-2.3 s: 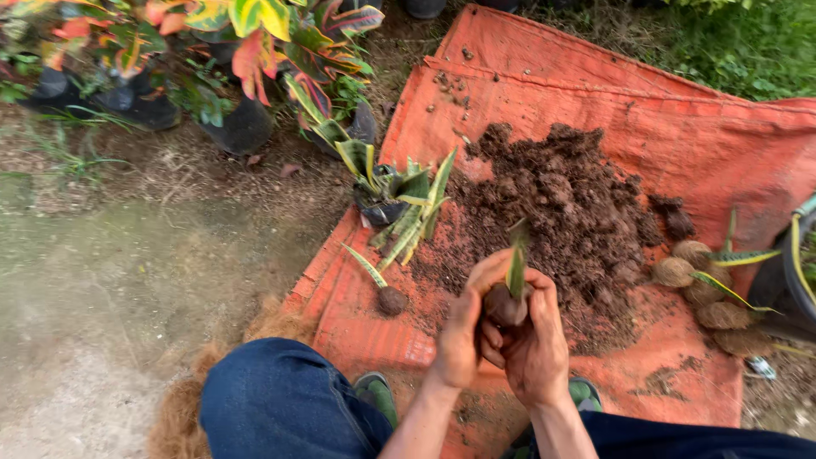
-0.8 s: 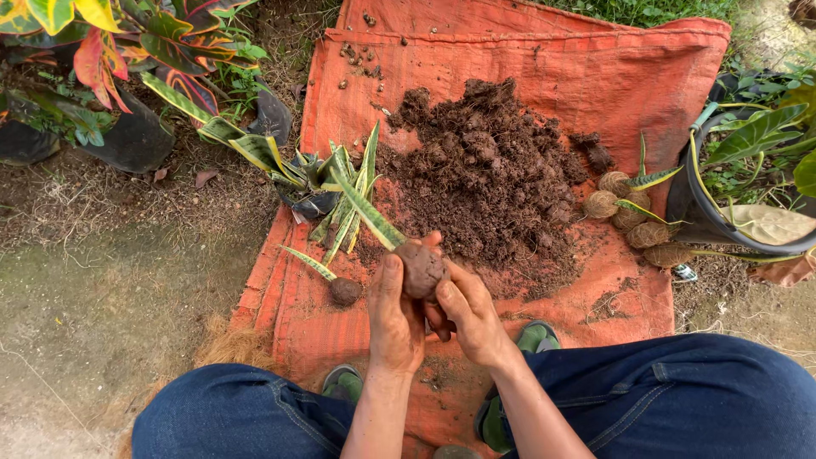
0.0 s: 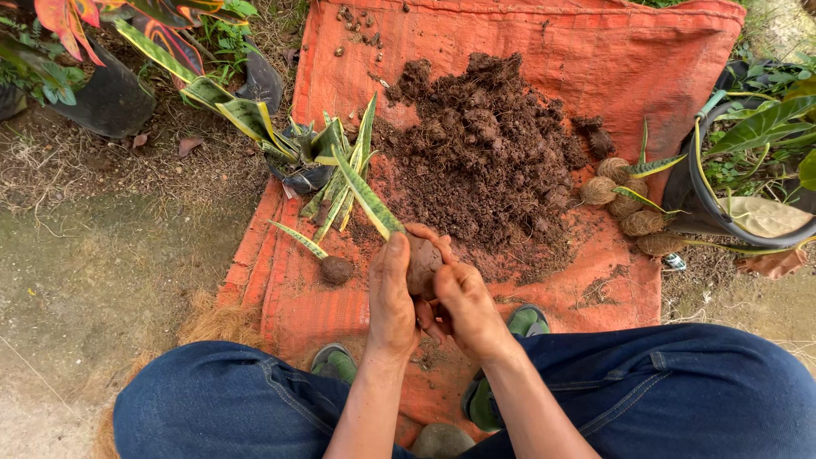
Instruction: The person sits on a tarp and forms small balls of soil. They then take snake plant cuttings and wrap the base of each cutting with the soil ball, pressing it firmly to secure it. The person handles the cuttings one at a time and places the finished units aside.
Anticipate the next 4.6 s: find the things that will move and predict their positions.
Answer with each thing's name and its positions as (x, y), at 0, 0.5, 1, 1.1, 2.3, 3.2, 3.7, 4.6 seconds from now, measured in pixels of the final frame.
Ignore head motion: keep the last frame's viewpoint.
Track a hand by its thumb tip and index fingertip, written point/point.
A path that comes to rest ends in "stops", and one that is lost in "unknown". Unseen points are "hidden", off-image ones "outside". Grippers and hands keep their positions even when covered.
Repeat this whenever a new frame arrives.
soil ball with snake plant cutting: (422, 264) (415, 256) (414, 267) (409, 265) (422, 266) (371, 294) (390, 273) (379, 265)
left hand: (392, 240)/(429, 237) (403, 242)/(431, 238) (395, 246)/(429, 246) (402, 247)/(430, 244) (395, 266)/(400, 231) (400, 273)/(399, 268) (408, 260)/(384, 240) (352, 243)/(359, 226)
right hand: (439, 261)/(417, 278) (431, 280)/(429, 308) (439, 260)/(410, 260) (434, 264)/(403, 245) (421, 252)/(416, 237) (460, 286)/(450, 228) (415, 234)/(407, 218) (458, 219)/(434, 250)

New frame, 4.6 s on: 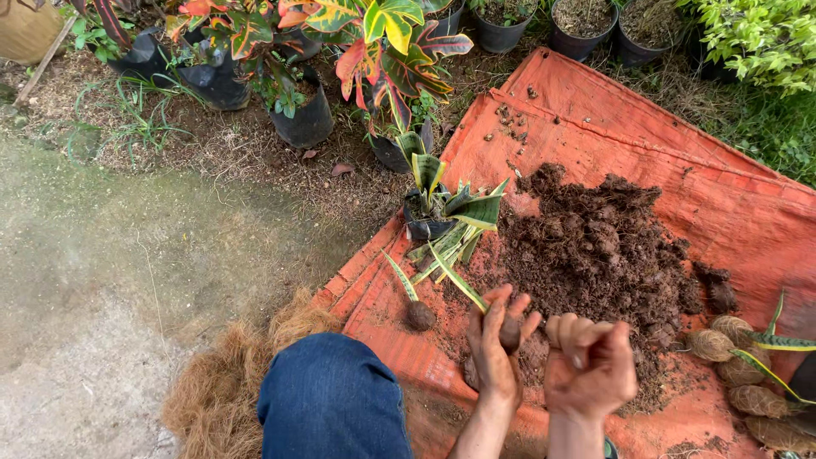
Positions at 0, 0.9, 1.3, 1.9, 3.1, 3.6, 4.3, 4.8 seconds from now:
soil ball with snake plant cutting: (509, 331) (524, 334) (525, 342) (530, 348) (519, 350) (529, 338) (521, 334) (532, 341)
left hand: (496, 303)/(500, 291) (536, 317)/(531, 320) (533, 317)/(537, 322) (551, 334)/(550, 341) (526, 319)/(531, 342) (529, 323)/(545, 324) (538, 322)/(530, 307) (553, 333)/(547, 312)
right hand: (614, 324)/(577, 341) (598, 313)/(582, 310) (585, 317)/(574, 316) (620, 337)/(579, 340) (569, 369)/(537, 357) (543, 387)/(522, 369) (626, 338)/(597, 331) (608, 326)/(584, 324)

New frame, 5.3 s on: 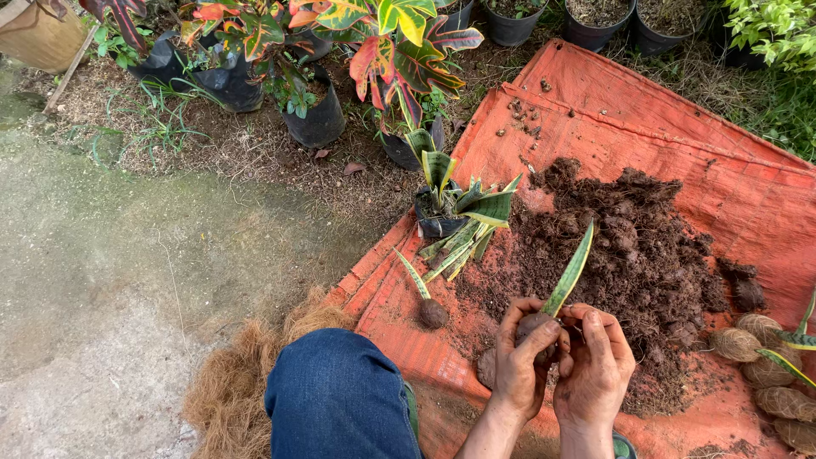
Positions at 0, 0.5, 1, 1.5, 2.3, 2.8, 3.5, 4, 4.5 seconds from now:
soil ball with snake plant cutting: (535, 333) (526, 335) (520, 338) (520, 326) (537, 342) (521, 347) (562, 364) (523, 326) (534, 349)
left hand: (553, 325)/(543, 306) (539, 322)/(539, 313) (530, 320)/(529, 310) (535, 316)/(528, 305) (537, 320)/(537, 305) (472, 304)/(480, 283) (519, 311)/(512, 283) (555, 320)/(542, 299) (563, 347)/(558, 350)
right hand: (598, 316)/(582, 312) (642, 358)/(600, 348) (570, 330)/(606, 309) (586, 318)/(601, 321) (550, 321)/(541, 286) (511, 335)/(517, 314) (561, 324)/(567, 342) (632, 363)/(600, 288) (623, 338)/(578, 299)

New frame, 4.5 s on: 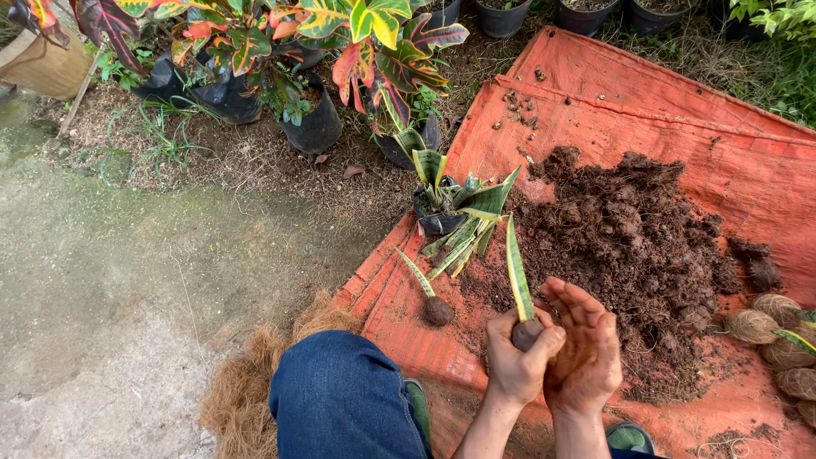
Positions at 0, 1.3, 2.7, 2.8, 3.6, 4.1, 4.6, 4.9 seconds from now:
soil ball with snake plant cutting: (528, 335) (524, 331) (543, 335) (547, 337) (509, 319) (551, 318) (538, 332) (551, 341)
left hand: (556, 332)/(551, 336) (551, 315)/(549, 329) (550, 321)/(546, 323) (521, 314)/(517, 290) (524, 310)/(513, 271) (545, 312)/(536, 271) (567, 326)/(557, 334) (522, 309)/(497, 275)
right hand: (612, 319)/(569, 283) (615, 319)/(582, 277) (563, 311)/(550, 281) (547, 314)/(540, 288) (593, 309)/(577, 272) (610, 314)/(552, 277) (633, 301)/(577, 278) (574, 316)/(539, 293)

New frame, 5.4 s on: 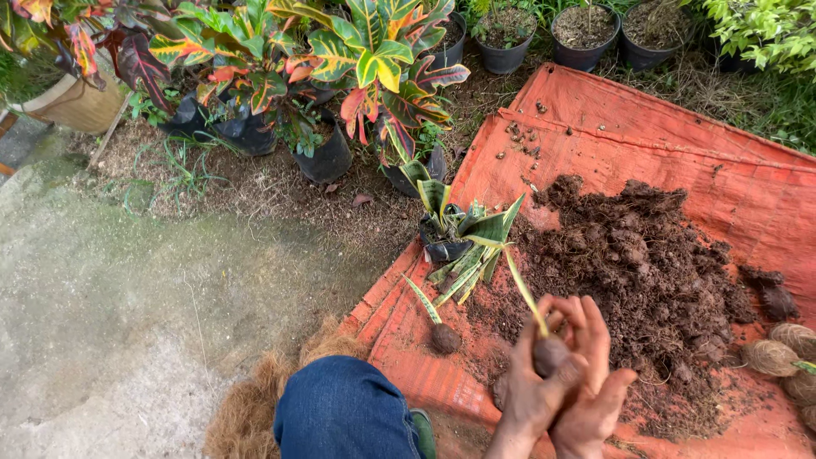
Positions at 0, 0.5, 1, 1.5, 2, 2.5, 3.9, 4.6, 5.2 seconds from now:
soil ball with snake plant cutting: (551, 356) (557, 352) (551, 355) (546, 365) (548, 367) (527, 366) (547, 357) (538, 350) (532, 348)
left hand: (574, 355)/(556, 310) (545, 339)/(494, 303) (572, 360)/(547, 314) (530, 343)/(490, 307) (539, 338)/(538, 308) (507, 336)/(532, 346) (520, 325)/(489, 295) (526, 324)/(538, 315) (516, 319)/(532, 326)
right hand: (635, 370)/(579, 309) (587, 334)/(540, 326) (604, 346)/(564, 316) (570, 337)/(532, 328) (593, 351)/(568, 304) (612, 356)/(575, 308) (569, 334)/(545, 320) (563, 327)/(532, 318) (552, 332)/(525, 311)

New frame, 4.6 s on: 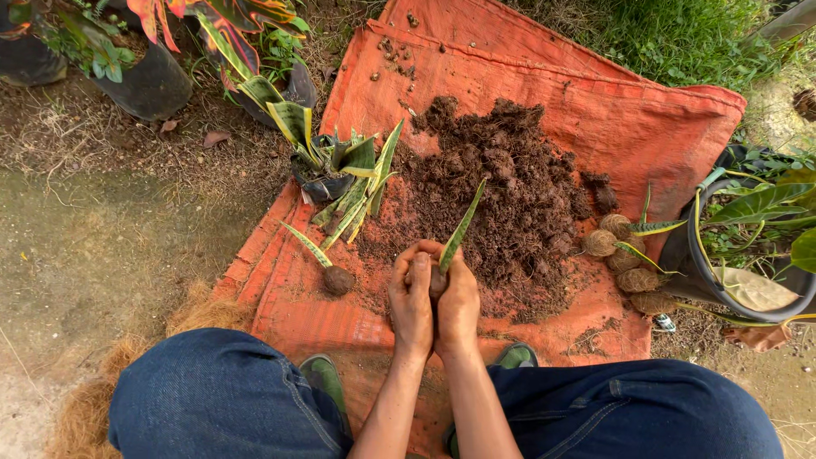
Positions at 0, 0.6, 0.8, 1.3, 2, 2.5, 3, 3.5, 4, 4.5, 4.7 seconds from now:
soil ball with snake plant cutting: (436, 280) (430, 280) (425, 281) (425, 282) (418, 267) (434, 268) (439, 268) (445, 270) (438, 272) stops
left hand: (422, 257)/(433, 246) (412, 254)/(429, 259) (406, 257)/(419, 253) (408, 264)/(421, 254) (393, 265)/(397, 227) (427, 269)/(420, 235) (424, 274)/(423, 241) (438, 281)/(433, 241) (425, 278)/(426, 238) (419, 278)/(426, 241) (409, 276)/(424, 243)
right hand: (457, 255)/(428, 251) (448, 262)/(420, 244) (425, 275)/(418, 242) (431, 276)/(423, 242) (441, 262)/(422, 233) (472, 253)/(432, 242) (442, 279)/(441, 246) (474, 259)/(443, 242) (445, 264)/(433, 243) (464, 256)/(441, 242) (442, 262)/(433, 239)

